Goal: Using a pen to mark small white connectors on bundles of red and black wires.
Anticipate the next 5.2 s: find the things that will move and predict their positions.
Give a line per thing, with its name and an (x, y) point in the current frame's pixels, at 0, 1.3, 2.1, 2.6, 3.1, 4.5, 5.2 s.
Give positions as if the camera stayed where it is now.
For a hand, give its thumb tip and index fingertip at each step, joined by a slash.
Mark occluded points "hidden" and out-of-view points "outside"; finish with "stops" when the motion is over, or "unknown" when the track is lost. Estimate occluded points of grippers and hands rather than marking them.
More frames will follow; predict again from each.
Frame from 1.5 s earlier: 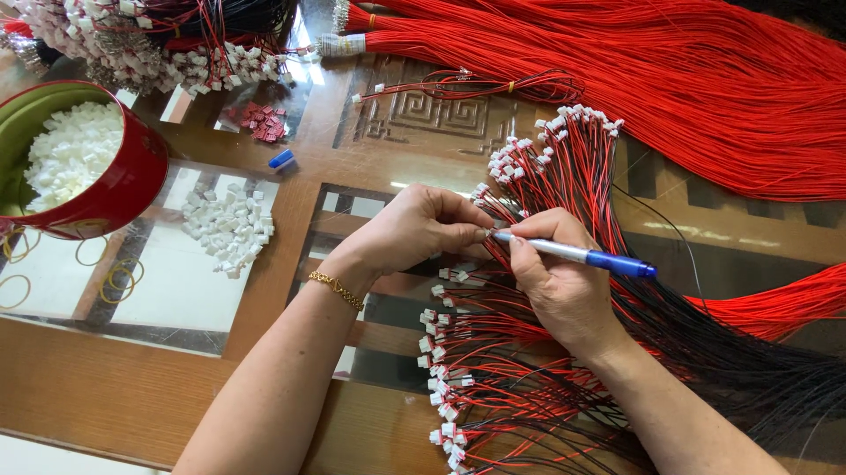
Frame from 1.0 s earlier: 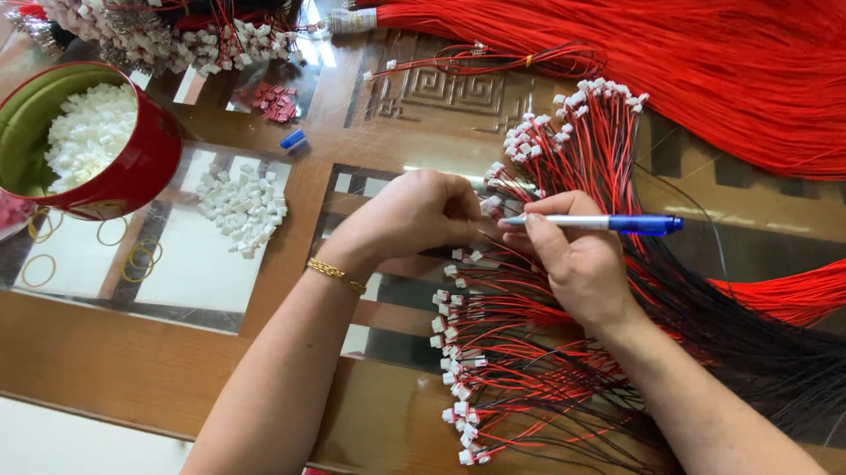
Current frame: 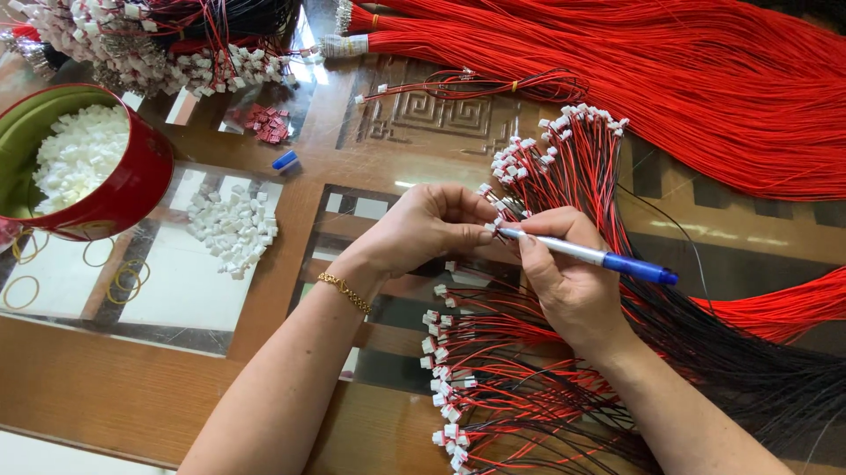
blue and silver pen: (586, 255) (581, 257) (577, 236) (583, 250) (579, 257) (577, 238) (586, 252)
red-black wire with white connector: (492, 227) (489, 233) (474, 232) hidden hidden hidden hidden
red-black wire with white connector: hidden hidden hidden (486, 224) (489, 231) (475, 238) hidden
left hand: (494, 240)/(492, 217) (491, 239)/(494, 222) (458, 265)/(456, 255) (492, 240)/(495, 217) (493, 245)/(496, 227) (455, 310)/(449, 287) (484, 234)/(494, 204)

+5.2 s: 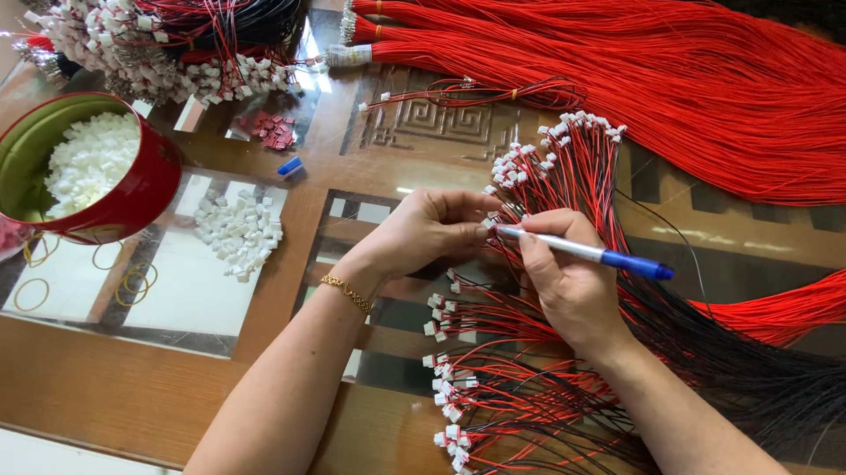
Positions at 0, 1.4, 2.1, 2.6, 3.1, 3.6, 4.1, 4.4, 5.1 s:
blue and silver pen: (584, 252) (583, 255) (571, 247) (586, 256) (580, 261) (576, 262) (597, 262) (582, 248) (585, 233)
red-black wire with white connector: (488, 224) (491, 227) (470, 243) hidden hidden hidden hidden hidden hidden
red-black wire with white connector: hidden hidden hidden (489, 232) (489, 234) (488, 236) (487, 237) (475, 243) hidden
left hand: (484, 235)/(494, 205) (494, 235)/(498, 218) (455, 280)/(457, 270) (485, 236)/(493, 222) (488, 243)/(495, 225) (489, 245)/(496, 230) (483, 244)/(489, 230) (478, 241)/(469, 229) (477, 257)/(480, 250)

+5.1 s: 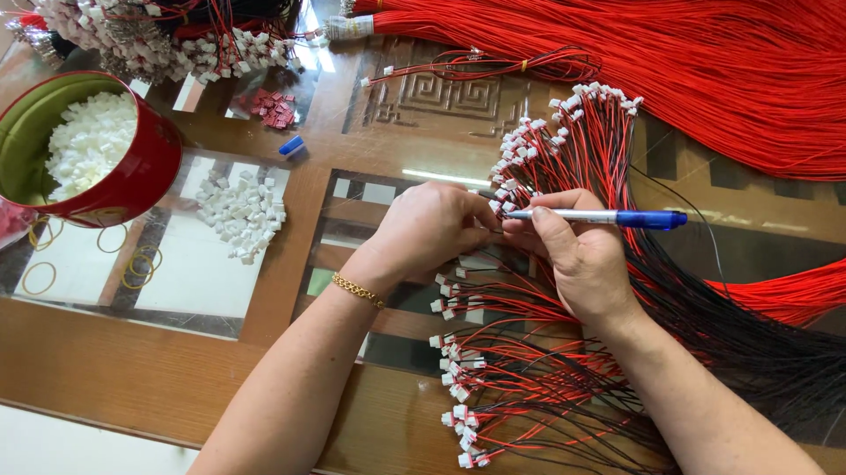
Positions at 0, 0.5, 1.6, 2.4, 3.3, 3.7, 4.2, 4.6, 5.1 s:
blue and silver pen: (596, 216) (598, 234) (597, 239) (617, 215) (647, 184) (655, 185) (627, 219) stops
red-black wire with white connector: (496, 231) (501, 212) (504, 212) (480, 223) hidden hidden hidden hidden hidden
red-black wire with white connector: hidden hidden hidden hidden (525, 211) (521, 189) (522, 194) stops
left hand: (483, 242)/(485, 235) (507, 228)/(509, 201) (505, 228)/(510, 209) (473, 216)/(468, 209) (512, 221)/(516, 207) (509, 194)/(524, 178) (515, 200)/(524, 181) stops
right hand: (535, 211)/(533, 205) (534, 221)/(536, 215) (534, 221)/(538, 217) (558, 221)/(544, 212) (595, 168)/(592, 162) (592, 173)/(589, 168) (559, 199)/(566, 188) (561, 204)/(564, 195) (557, 207)/(563, 200)

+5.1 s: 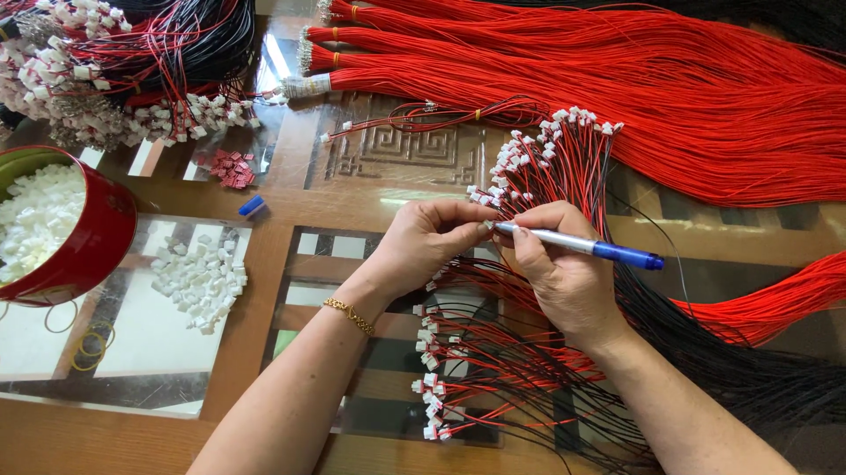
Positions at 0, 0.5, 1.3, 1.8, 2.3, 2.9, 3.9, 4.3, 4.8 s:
blue and silver pen: (579, 244) (602, 250) (595, 232) (583, 245) (584, 234) (594, 234) (580, 256) (578, 256) (598, 262)
red-black wire with white connector: hidden hidden hidden hidden (455, 261) (474, 240) (486, 225) (487, 226) (480, 217)
left hand: (483, 231)/(490, 214) (471, 223)/(477, 205) (451, 234)/(458, 231) (461, 228)/(476, 224) (453, 262)/(453, 261) (465, 251)/(467, 237) (486, 231)/(487, 213) (486, 233)/(487, 215) (482, 225)/(478, 204)
right hand: (518, 235)/(523, 227) (537, 228)/(540, 227) (537, 222)/(535, 213) (517, 232)/(517, 221) (522, 226)/(523, 218) (535, 221)/(530, 213) (521, 238)/(523, 231) (519, 239)/(522, 233) (531, 234)/(532, 233)

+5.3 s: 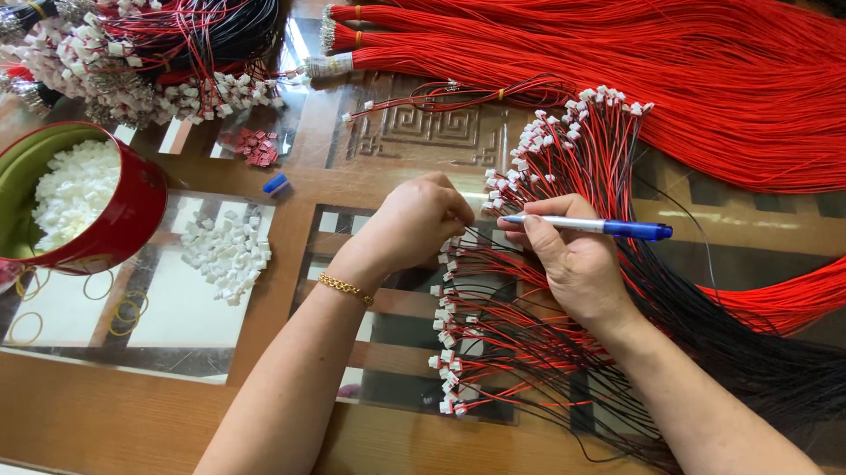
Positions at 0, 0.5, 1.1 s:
blue and silver pen: (586, 224) (598, 241) (588, 243)
red-black wire with white connector: (464, 230) (496, 204) (498, 211)
left hand: (460, 231)/(465, 225) (490, 211)/(494, 195) (495, 215)/(499, 202)

